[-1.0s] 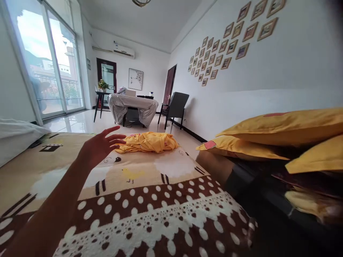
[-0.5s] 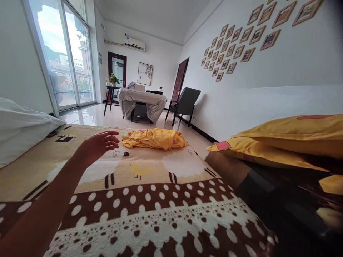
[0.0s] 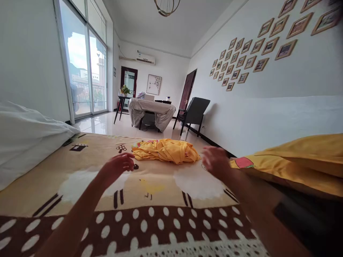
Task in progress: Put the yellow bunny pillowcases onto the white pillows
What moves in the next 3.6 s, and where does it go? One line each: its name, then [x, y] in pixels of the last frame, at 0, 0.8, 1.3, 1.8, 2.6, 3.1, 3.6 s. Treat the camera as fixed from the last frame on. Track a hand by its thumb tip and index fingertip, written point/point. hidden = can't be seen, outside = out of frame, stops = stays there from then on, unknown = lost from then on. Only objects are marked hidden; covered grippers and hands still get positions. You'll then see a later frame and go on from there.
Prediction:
yellow bunny pillowcase: [170, 149] [167, 148] [168, 149] [159, 152] [140, 159] stops
left hand: [128, 157]/[133, 157] [130, 167]/[134, 166] [126, 165]/[130, 167] [124, 160]/[131, 166] [100, 159]/[101, 156] unknown

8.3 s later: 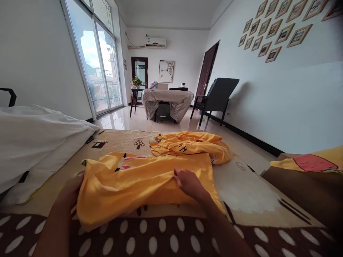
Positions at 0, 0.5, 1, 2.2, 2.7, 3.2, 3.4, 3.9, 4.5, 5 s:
yellow bunny pillowcase: [145, 184] [147, 181] [145, 175] [145, 173] [146, 171] [148, 173] [145, 173] [146, 176] [150, 173] [150, 173]
right hand: [175, 177]/[175, 177] [169, 178]/[168, 179] [179, 180]/[169, 167] [170, 176]/[164, 174] [186, 157]/[182, 158] [187, 155]/[186, 155] [188, 155]/[188, 155] [192, 152]/[191, 154] stops

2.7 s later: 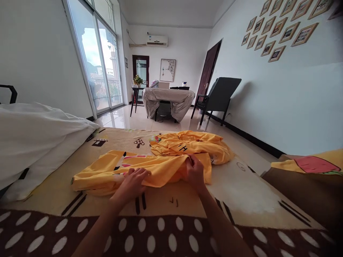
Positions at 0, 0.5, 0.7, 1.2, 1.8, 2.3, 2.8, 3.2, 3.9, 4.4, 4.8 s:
left hand: [140, 182]/[149, 174] [114, 162]/[114, 163] [94, 158]/[99, 159] [142, 194]/[143, 184] [114, 162]/[116, 158] [115, 160]/[113, 162] [124, 167]/[121, 168] [108, 161]/[107, 160] [116, 168]/[115, 165] [117, 166]/[115, 169] unknown
right hand: [186, 157]/[182, 158] [187, 155]/[186, 155] [188, 154]/[188, 155] [191, 152]/[191, 154] [193, 151]/[192, 154] [192, 152]/[192, 154] [193, 152]/[192, 155] [193, 151]/[193, 154] stops

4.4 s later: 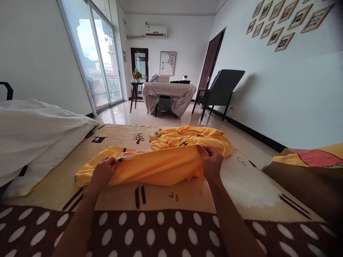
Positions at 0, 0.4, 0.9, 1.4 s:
yellow bunny pillowcase: [148, 167] [145, 166] [140, 169] [132, 168]
right hand: [197, 145]/[197, 148] [195, 146]/[195, 149] [185, 170]/[181, 168] [209, 153]/[202, 149]

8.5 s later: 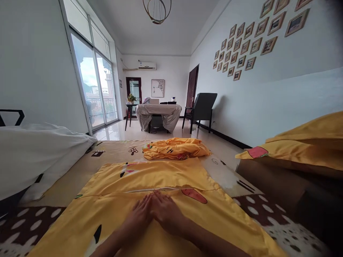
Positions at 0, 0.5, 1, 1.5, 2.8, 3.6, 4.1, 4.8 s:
left hand: [150, 214]/[151, 198] [88, 224]/[95, 207] [145, 218]/[153, 202] [138, 204]/[147, 193] [147, 171]/[149, 165] [108, 177]/[107, 173] [150, 178]/[150, 172] [87, 185]/[89, 177]
right hand: [152, 213]/[152, 194] [215, 208]/[212, 195] [154, 216]/[151, 201] [155, 190]/[150, 184] [155, 171]/[156, 165] [200, 172]/[199, 167] [149, 176]/[148, 172] [193, 176]/[190, 172]

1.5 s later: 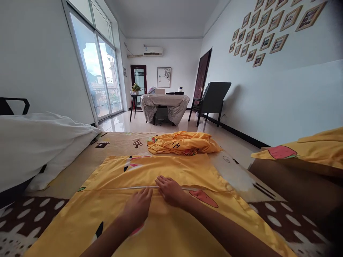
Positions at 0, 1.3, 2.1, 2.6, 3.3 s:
left hand: [142, 203]/[151, 190] [151, 166]/[154, 160] [111, 171]/[110, 166] [154, 174]/[154, 167] [90, 178]/[92, 170]
right hand: [160, 189]/[155, 182] [159, 166]/[161, 160] [209, 171]/[208, 164] [153, 172]/[152, 168] [202, 175]/[198, 170]

